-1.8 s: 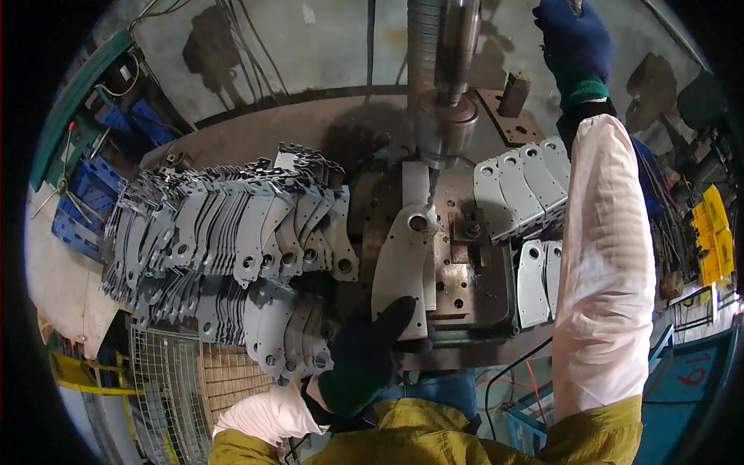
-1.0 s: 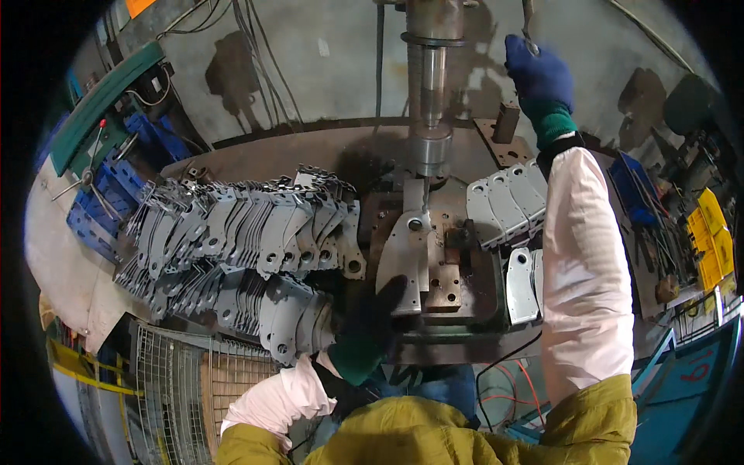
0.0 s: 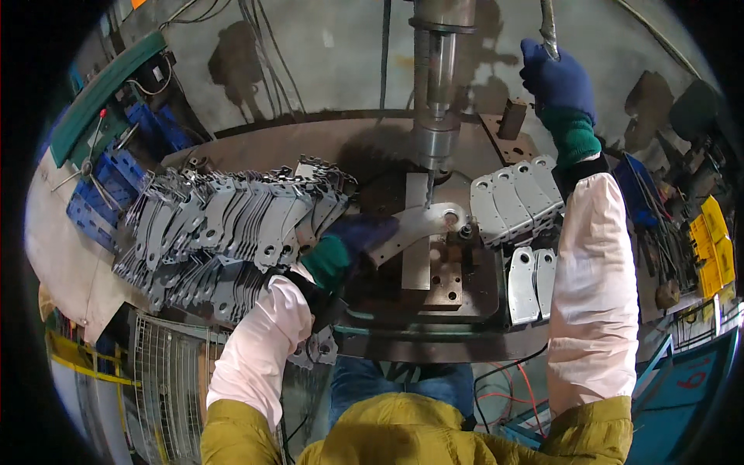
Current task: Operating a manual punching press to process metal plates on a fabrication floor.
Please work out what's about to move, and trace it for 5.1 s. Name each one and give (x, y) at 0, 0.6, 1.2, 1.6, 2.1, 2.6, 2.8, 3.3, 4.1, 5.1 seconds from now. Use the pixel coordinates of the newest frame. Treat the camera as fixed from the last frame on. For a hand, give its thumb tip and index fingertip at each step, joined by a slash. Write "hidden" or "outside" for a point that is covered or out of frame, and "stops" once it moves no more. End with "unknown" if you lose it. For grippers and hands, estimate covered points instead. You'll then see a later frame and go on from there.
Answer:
curved grey metal plate: (409, 228) (412, 228) (413, 229) (410, 231) (410, 228) (393, 207) (399, 205) (403, 205) (400, 208) (399, 210)
press feed lever with wrapped handle: (553, 71) (544, 61) (542, 56) (541, 53) (540, 53) (554, 77) (564, 83) (549, 66) (542, 57) (544, 50)
left hand: (379, 247)/(396, 226) (379, 238)/(390, 227) (376, 226)/(384, 225) (374, 228)/(382, 226) (377, 239)/(383, 226) (373, 224)/(374, 215) (378, 220)/(376, 211) (380, 214)/(379, 209) (375, 211)/(376, 212) (372, 219)/(374, 207)
right hand: (525, 46)/(533, 65) (518, 35)/(531, 48) (528, 23)/(534, 41) (526, 22)/(530, 37) (521, 22)/(529, 39) (522, 46)/(526, 78) (531, 48)/(534, 83) (519, 45)/(537, 51) (522, 27)/(533, 41) (516, 32)/(531, 42)

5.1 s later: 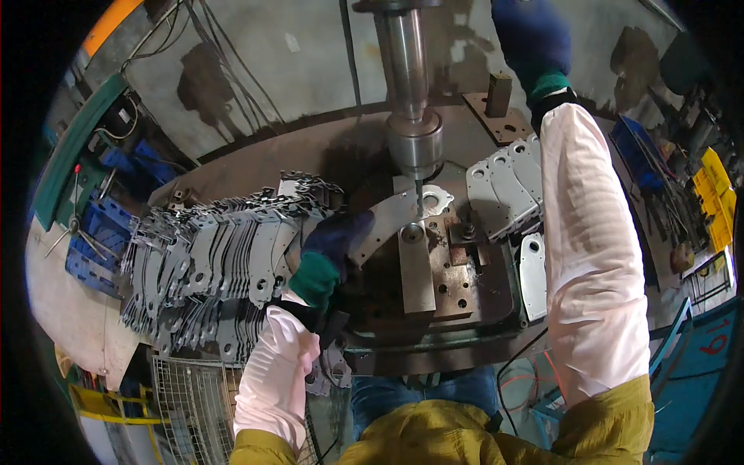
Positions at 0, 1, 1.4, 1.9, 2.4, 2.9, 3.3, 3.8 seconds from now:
curved grey metal plate: (392, 216) (368, 242) (410, 272) (400, 250) (402, 227) (403, 228) (404, 231) (411, 233)
press feed lever with wrapped handle: (530, 14) (580, 63) (580, 63) (580, 63) (562, 53) (539, 40) (531, 28) (533, 28)
left hand: (364, 231)/(365, 217) (360, 256)/(377, 251) (443, 328)/(451, 306) (374, 271)/(380, 212) (381, 250)/(378, 218) (379, 253)/(377, 228) stops
right hand: outside/(510, 9) (526, 190)/(524, 156) (446, 321)/(447, 259) (457, 264)/(452, 198) (541, 50)/(549, 19) (503, 13)/(505, 28) (495, 3)/(507, 13) outside/(510, 8)

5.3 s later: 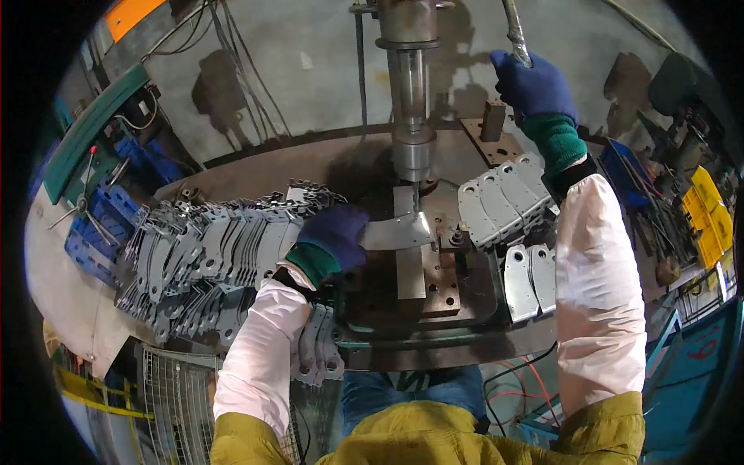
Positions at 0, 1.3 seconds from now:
press feed lever with wrapped handle: (528, 77) (515, 59)
right hand: (496, 53)/(505, 71) (491, 28)/(498, 43)

